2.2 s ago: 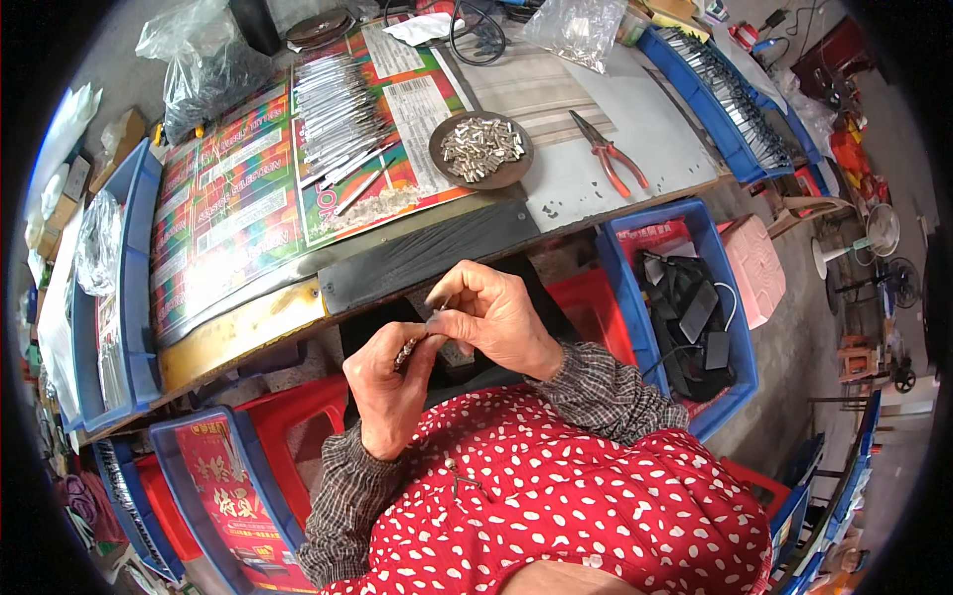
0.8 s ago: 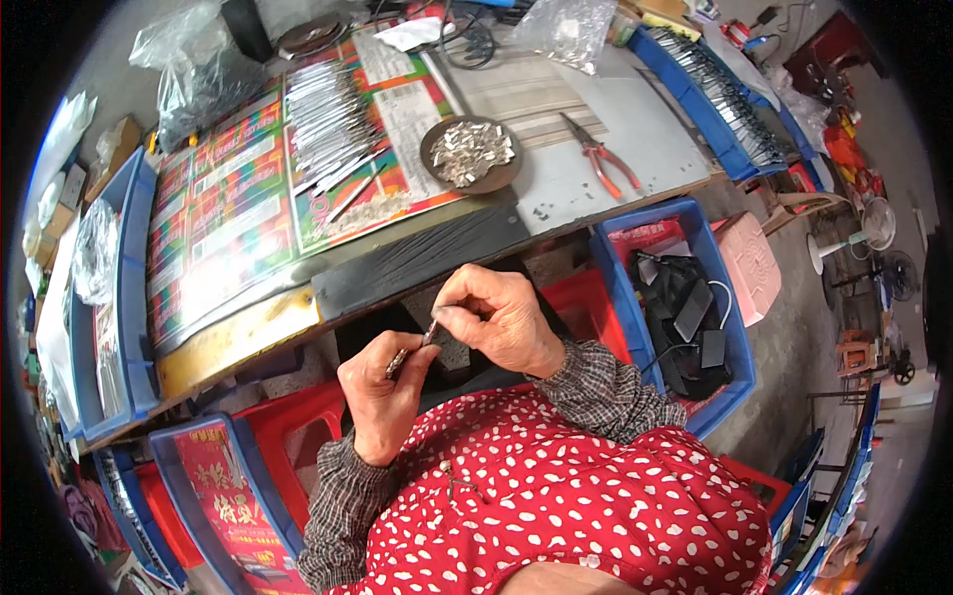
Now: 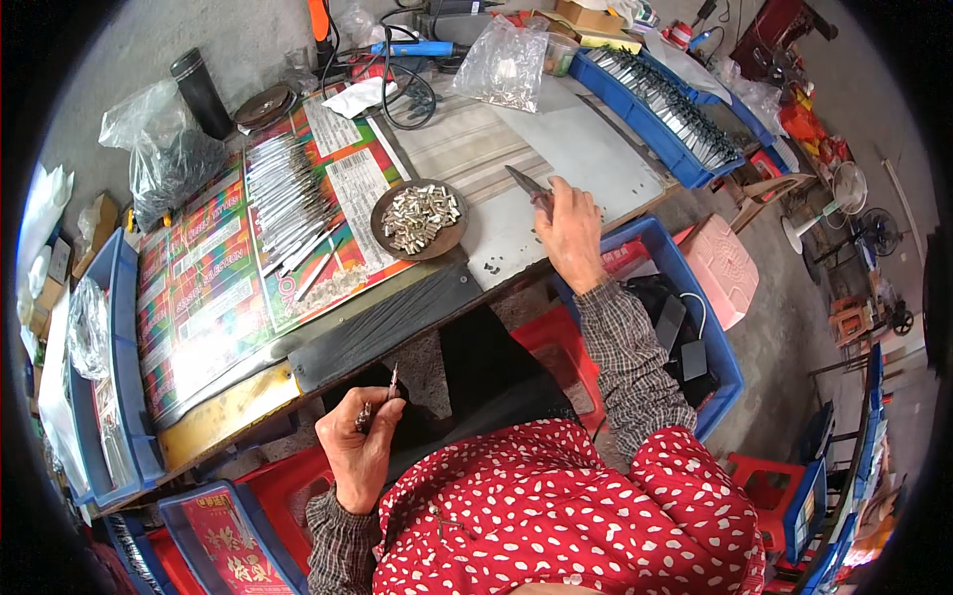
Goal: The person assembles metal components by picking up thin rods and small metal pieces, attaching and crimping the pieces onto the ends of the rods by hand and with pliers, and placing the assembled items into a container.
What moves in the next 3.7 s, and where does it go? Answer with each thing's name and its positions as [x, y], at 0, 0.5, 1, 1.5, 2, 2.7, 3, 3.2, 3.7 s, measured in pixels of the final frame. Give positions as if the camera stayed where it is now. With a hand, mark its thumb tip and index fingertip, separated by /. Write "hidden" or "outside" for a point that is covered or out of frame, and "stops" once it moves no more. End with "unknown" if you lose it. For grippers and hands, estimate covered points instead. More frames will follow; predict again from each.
red-handled pliers: [541, 196] [460, 356] [443, 388] [447, 389] [444, 384] [440, 392] [446, 384] [450, 390] [442, 389]
small bundle of metal rods: [372, 409] [356, 420] [358, 431] [362, 422] [360, 419] [381, 413] [363, 416] [366, 420] [377, 414]
left hand: [396, 401]/[389, 398] [382, 404]/[382, 401] [389, 418]/[384, 410] [388, 410]/[376, 420] [389, 409]/[388, 408] [380, 396]/[371, 404] [391, 405]/[386, 403] [397, 412]/[394, 415] [389, 401]/[378, 408]
right hand: [537, 213]/[554, 179] [487, 391]/[489, 370] [477, 416]/[478, 388] [467, 407]/[471, 390] [470, 412]/[471, 390] [457, 414]/[460, 400] [467, 410]/[469, 391] [473, 412]/[475, 396] [463, 413]/[465, 401]

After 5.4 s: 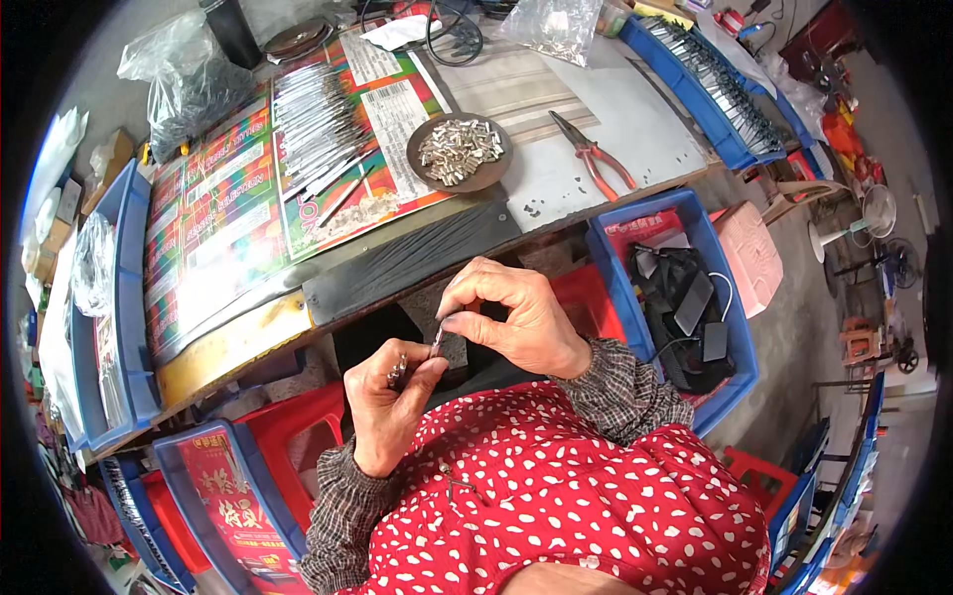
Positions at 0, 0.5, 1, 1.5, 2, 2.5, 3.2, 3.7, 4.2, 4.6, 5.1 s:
small bundle of metal rods: [405, 367] [404, 369] [238, 449] [242, 450] [224, 450] hidden hidden hidden hidden hidden hidden
thin metal rod: [340, 202] [340, 202] [340, 202] [340, 202] [340, 202] [340, 202] [340, 202] [340, 202] [351, 200] [404, 275] [431, 315]
small dark piece: [444, 323] [473, 288] [488, 277] [477, 282] [470, 266] hidden hidden hidden [475, 212] [459, 249] [445, 284]
left hand: [435, 358]/[430, 359] [427, 367]/[422, 362] [240, 446]/[252, 447] [230, 445]/[224, 452] [237, 457]/[223, 450] [231, 430]/[226, 422] [298, 290]/[296, 282] [341, 203]/[335, 197] [343, 218]/[338, 209] [396, 303]/[393, 290] [422, 343]/[422, 332]
right hand: [448, 326]/[447, 312] [468, 296]/[469, 294] [491, 278]/[491, 275] [483, 283]/[483, 280] [474, 272]/[477, 266] [479, 199]/[474, 169] [468, 204]/[467, 177] [474, 203]/[474, 187] [480, 219]/[480, 202] [461, 255]/[455, 240] [448, 286]/[437, 275]

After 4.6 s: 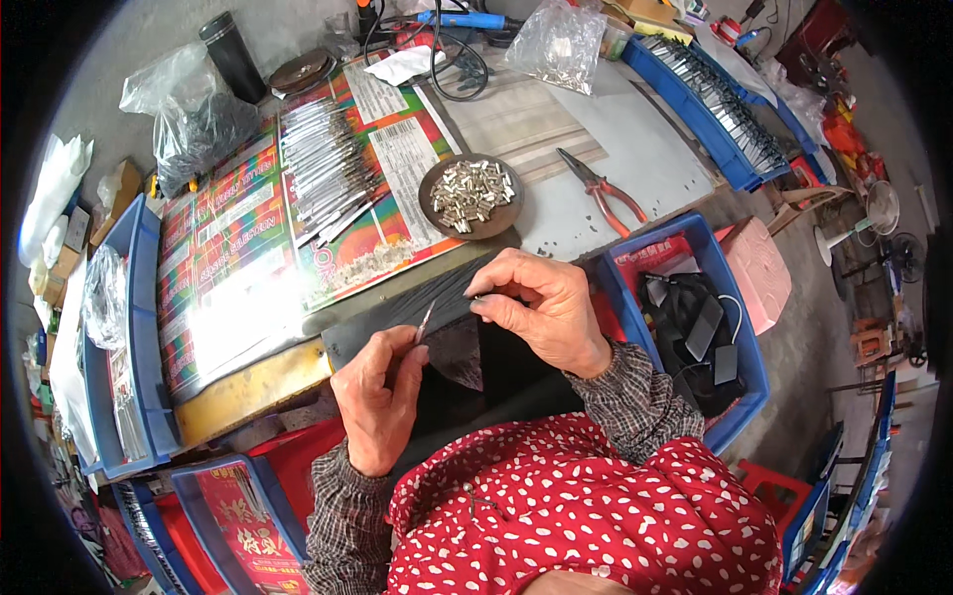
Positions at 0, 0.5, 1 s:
thin metal rod: [423, 324] [451, 363] [446, 376]
small dark piece: [476, 299] [464, 335] [454, 360]
left hand: [416, 350]/[412, 339] [442, 388]/[442, 378] [440, 388]/[441, 380]
right hand: [478, 305]/[472, 291] [467, 338]/[456, 327] [451, 366]/[449, 360]

